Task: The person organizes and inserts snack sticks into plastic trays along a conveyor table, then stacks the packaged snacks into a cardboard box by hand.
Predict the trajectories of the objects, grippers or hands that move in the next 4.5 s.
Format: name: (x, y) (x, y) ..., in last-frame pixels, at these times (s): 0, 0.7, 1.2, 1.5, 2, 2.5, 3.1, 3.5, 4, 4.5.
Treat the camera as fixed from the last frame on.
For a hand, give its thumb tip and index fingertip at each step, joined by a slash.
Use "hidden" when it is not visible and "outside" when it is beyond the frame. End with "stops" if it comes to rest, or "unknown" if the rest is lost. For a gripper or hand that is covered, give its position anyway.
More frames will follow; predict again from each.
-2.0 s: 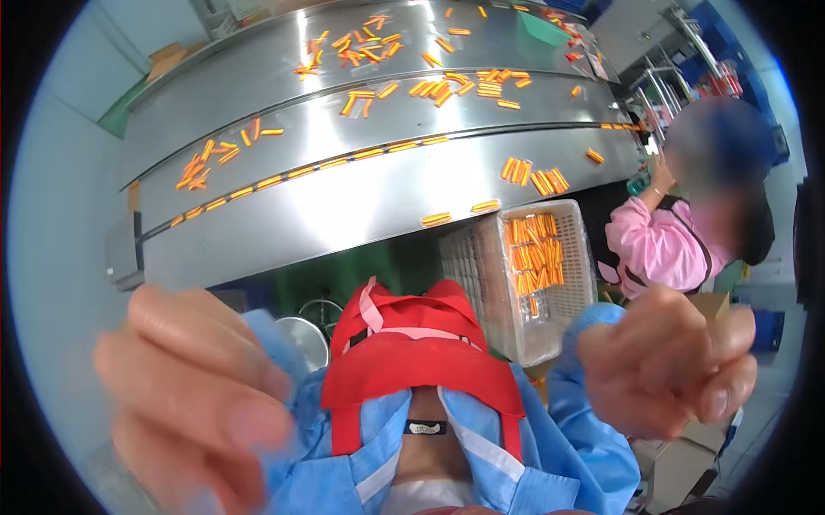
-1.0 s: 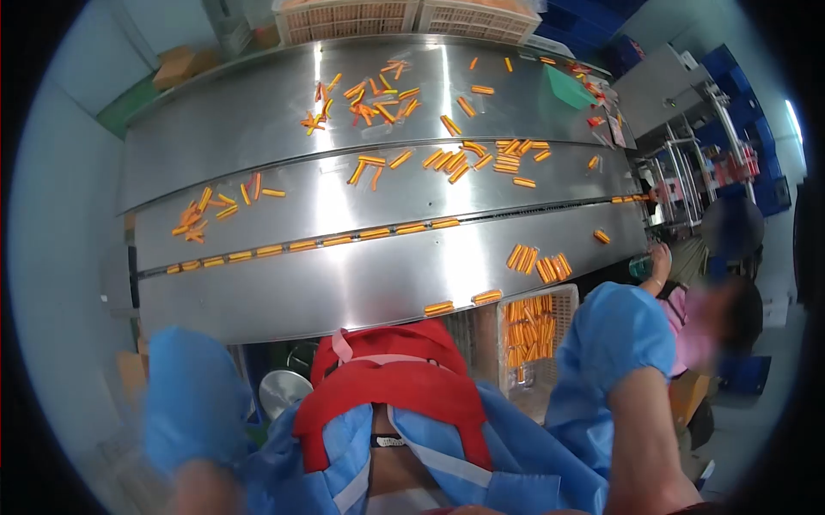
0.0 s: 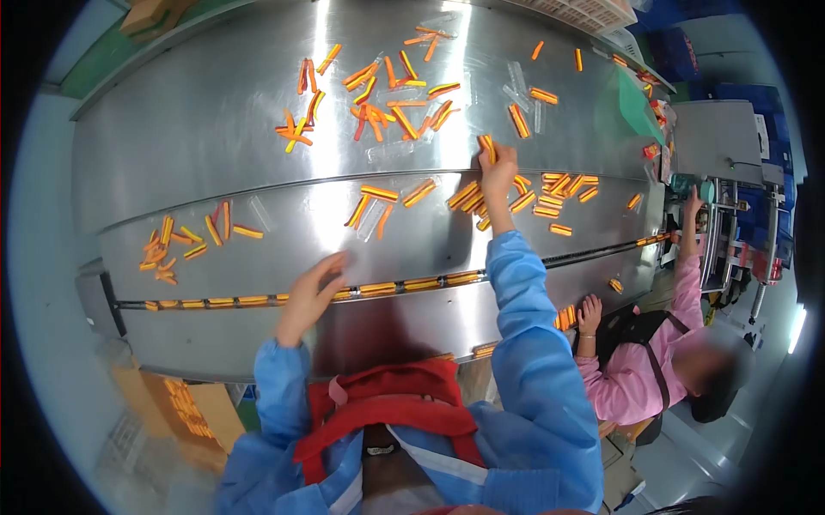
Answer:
orange-yellow snack stick bundle: (487, 148) (402, 252) (397, 240) (363, 263) (368, 266) (350, 275) (406, 253) (420, 244) stops
orange-yellow snack stick bundle: (419, 193) (419, 193) (419, 193) (419, 193) (419, 193) (419, 193) (419, 193) (415, 195) (418, 207) (387, 240)
clear plastic tray: hidden hidden (347, 243) (352, 253) (363, 272) (348, 279) (406, 255) (420, 246) stops
left hand: (346, 280)/(345, 255) (256, 120)/(262, 95) (332, 228)/(346, 213) (352, 258)/(369, 234) (357, 269)/(362, 240) (345, 269)/(356, 258) (360, 256)/(363, 243) (360, 247)/(362, 239) (381, 246)/(382, 231) (385, 242)/(387, 223)
right hand: (485, 151)/(493, 143) (403, 260)/(403, 244) (400, 239)/(391, 226) (362, 274)/(363, 253) (362, 277)/(367, 258) (373, 281)/(373, 255) (420, 258)/(418, 253) (427, 206)/(422, 193) (416, 215)/(420, 207) (393, 254)/(394, 233)

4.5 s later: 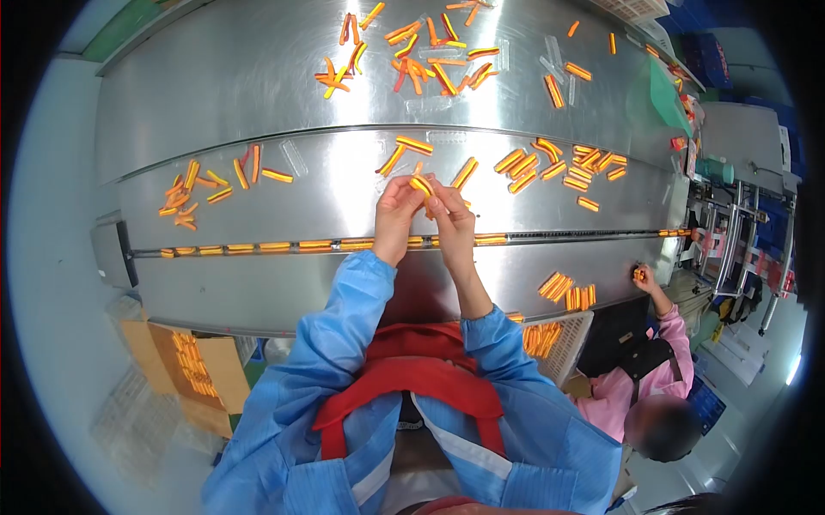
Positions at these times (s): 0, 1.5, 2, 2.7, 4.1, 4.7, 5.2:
orange-yellow snack stick bundle: (421, 187) (402, 234) (387, 218) stops
single orange snack stick: (418, 171) (418, 171) (421, 186) (410, 176) (375, 157) (380, 157) (385, 169)
left hand: (420, 188)/(423, 171) (390, 230)/(395, 223) (385, 171)/(384, 165) (397, 183)/(404, 162) (361, 160)/(358, 164) (372, 166)/(373, 160) (372, 167)/(374, 158)
right hand: (427, 202)/(429, 180) (410, 232)/(411, 227) (428, 185)/(426, 177) (427, 179)/(429, 175) (394, 157)/(390, 151) (397, 154)/(396, 153) (397, 158)/(395, 158)

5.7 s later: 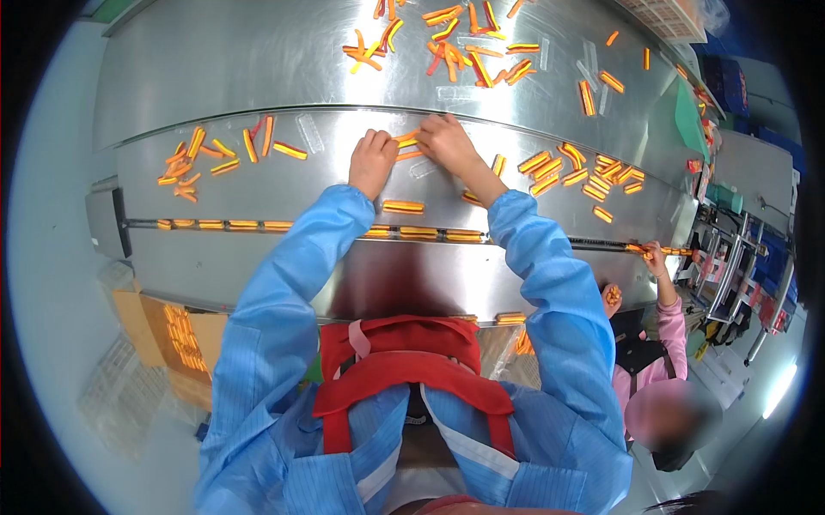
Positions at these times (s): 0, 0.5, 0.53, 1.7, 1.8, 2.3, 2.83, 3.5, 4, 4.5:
yellow-red snack stick bundle: (406, 139) (407, 143) (406, 143) (409, 141) (412, 140) (409, 145) (417, 156) (428, 172) (428, 174) (414, 211)
clear plastic tray: (424, 169) (424, 169) (424, 169) (424, 169) (424, 169) (424, 169) hidden hidden (426, 175) (411, 210)
left hand: (394, 153)/(396, 147) (388, 142)/(389, 139) (387, 141)/(388, 139) (399, 152)/(402, 143) (398, 152)/(402, 143) (400, 156)/(403, 143) (400, 149)/(404, 142) (420, 181)/(420, 170) (415, 183)/(415, 177) (414, 212)/(417, 205)
right hand: (425, 142)/(424, 144) (424, 133)/(420, 130) (424, 132)/(420, 129) (425, 150)/(426, 146) (425, 152)/(427, 149) (421, 145)/(422, 142) (420, 146)/(420, 146) (438, 167)/(431, 159) (443, 166)/(439, 153) (433, 208)/(427, 194)

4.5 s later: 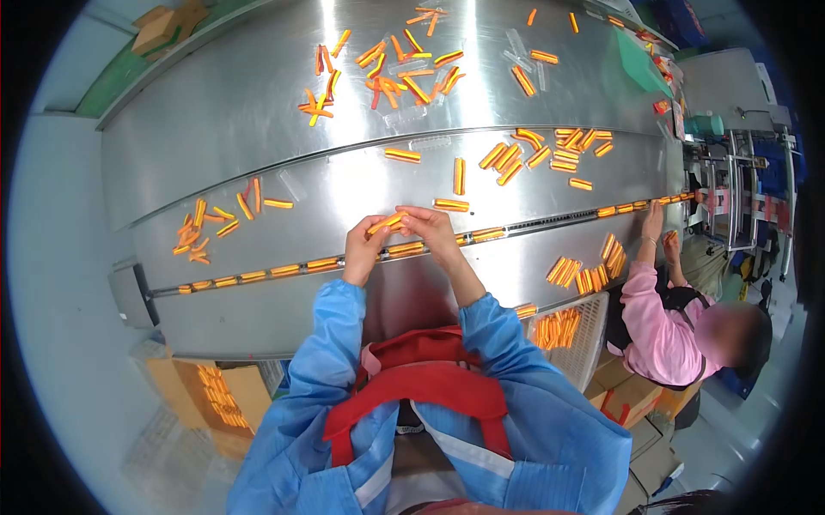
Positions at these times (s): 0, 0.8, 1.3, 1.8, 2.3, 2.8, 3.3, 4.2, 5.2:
orange-yellow snack stick bundle: hidden hidden (387, 220) (404, 214) stops
yellow-red snack stick bundle: (387, 224) (391, 229) (358, 218) (362, 212) stops
clear tray of snack sticks: (523, 81) (523, 81) (523, 81) (523, 81) (523, 81) (523, 81) (523, 81) (496, 90) (453, 146)
clear plastic tray: (387, 225) (392, 230) (359, 219) (364, 216) hidden hidden hidden hidden hidden
clear plastic tray: (290, 184) (290, 184) (290, 184) (298, 185) (308, 190) (318, 195) stops
clear plastic tray: hidden hidden hidden hidden hidden hidden hidden (471, 55) (473, 111)
left hand: (388, 226)/(390, 219) (392, 234)/(393, 232) (355, 223)/(354, 214) (299, 193)/(290, 188) (323, 201)/(320, 191) (366, 215)/(360, 193) (515, 243)/(532, 221) (387, 161)/(396, 148) (395, 127)/(398, 103)
right hand: (402, 217)/(396, 207) (403, 228)/(394, 216) (400, 226)/(391, 213) (673, 281)/(680, 275) (463, 183)/(473, 169) (467, 204)/(465, 197) (520, 200)/(525, 188) (496, 100)/(500, 93) (473, 109)/(469, 106)

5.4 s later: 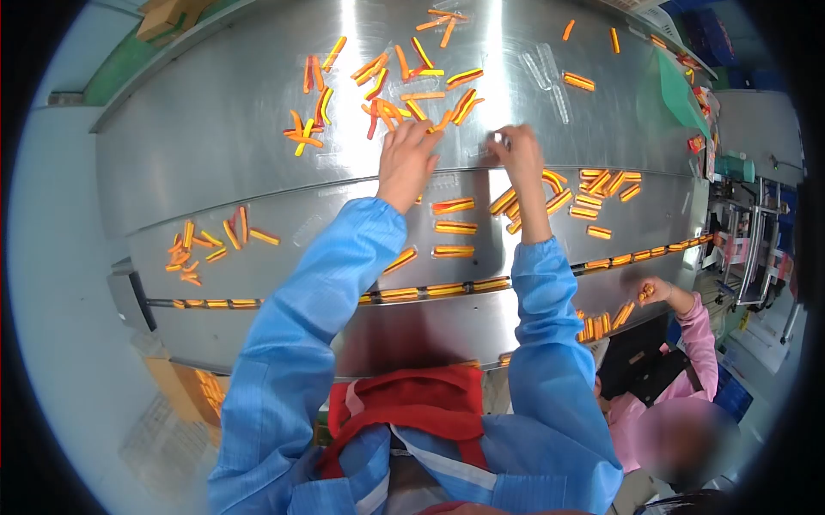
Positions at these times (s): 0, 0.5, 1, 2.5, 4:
orange-red snack stick bundle: (465, 107) (474, 105) (496, 142) (465, 203) (465, 203)
single orange snack stick: (443, 121) (443, 121) (443, 121) (443, 121) (446, 168)
clear plastic tray: (490, 139) (482, 142) (496, 145) (463, 206) (463, 206)
clear plastic tray: hidden (492, 70) (492, 70) (500, 89) hidden
left hand: (434, 158)/(440, 134) (461, 110)/(460, 103) (489, 155)/(485, 146) (445, 195)/(429, 191) (429, 169)/(437, 166)
right hand: (495, 138)/(492, 132) (483, 108)/(476, 97) (504, 141)/(497, 132) (496, 91)/(499, 86) (460, 167)/(457, 156)

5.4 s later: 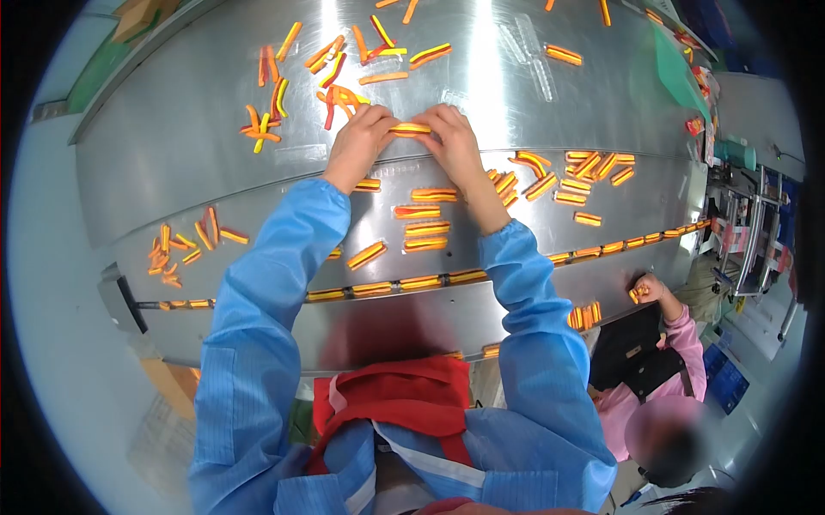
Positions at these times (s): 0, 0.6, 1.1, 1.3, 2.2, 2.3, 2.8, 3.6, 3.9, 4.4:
yellow-red snack stick bundle: (410, 130) (482, 103) (469, 110) (467, 106) (436, 207) stops
clear tray of snack sticks: (563, 54) (563, 54) (563, 54) (563, 54) (563, 54) (563, 54) (561, 53) (576, 156) stops
single orange snack stick: (383, 77) (383, 77) (383, 77) (383, 77) (383, 77) (383, 77) (383, 77) (394, 108) stops
yellow-red snack stick bundle: (431, 54) (431, 54) (431, 54) (431, 54) (431, 54) (431, 54) (431, 54) (424, 55) (420, 72) (421, 72)
left hand: (392, 136)/(396, 124) (459, 102)/(463, 92) (448, 107)/(458, 90) (441, 107)/(452, 85) (383, 192)/(385, 181) (366, 194)/(369, 182) (312, 201)/(319, 188) (380, 109)/(386, 104) (363, 98)/(365, 89) (351, 47)/(356, 37)
right hand: (419, 138)/(418, 123) (486, 113)/(485, 99) (485, 111)/(488, 110) (486, 109)/(490, 105) (550, 79)/(555, 66) (535, 84)/(536, 72) (561, 61)/(559, 47) (453, 63)/(440, 44) (430, 70)/(422, 58) (432, 5)/outside

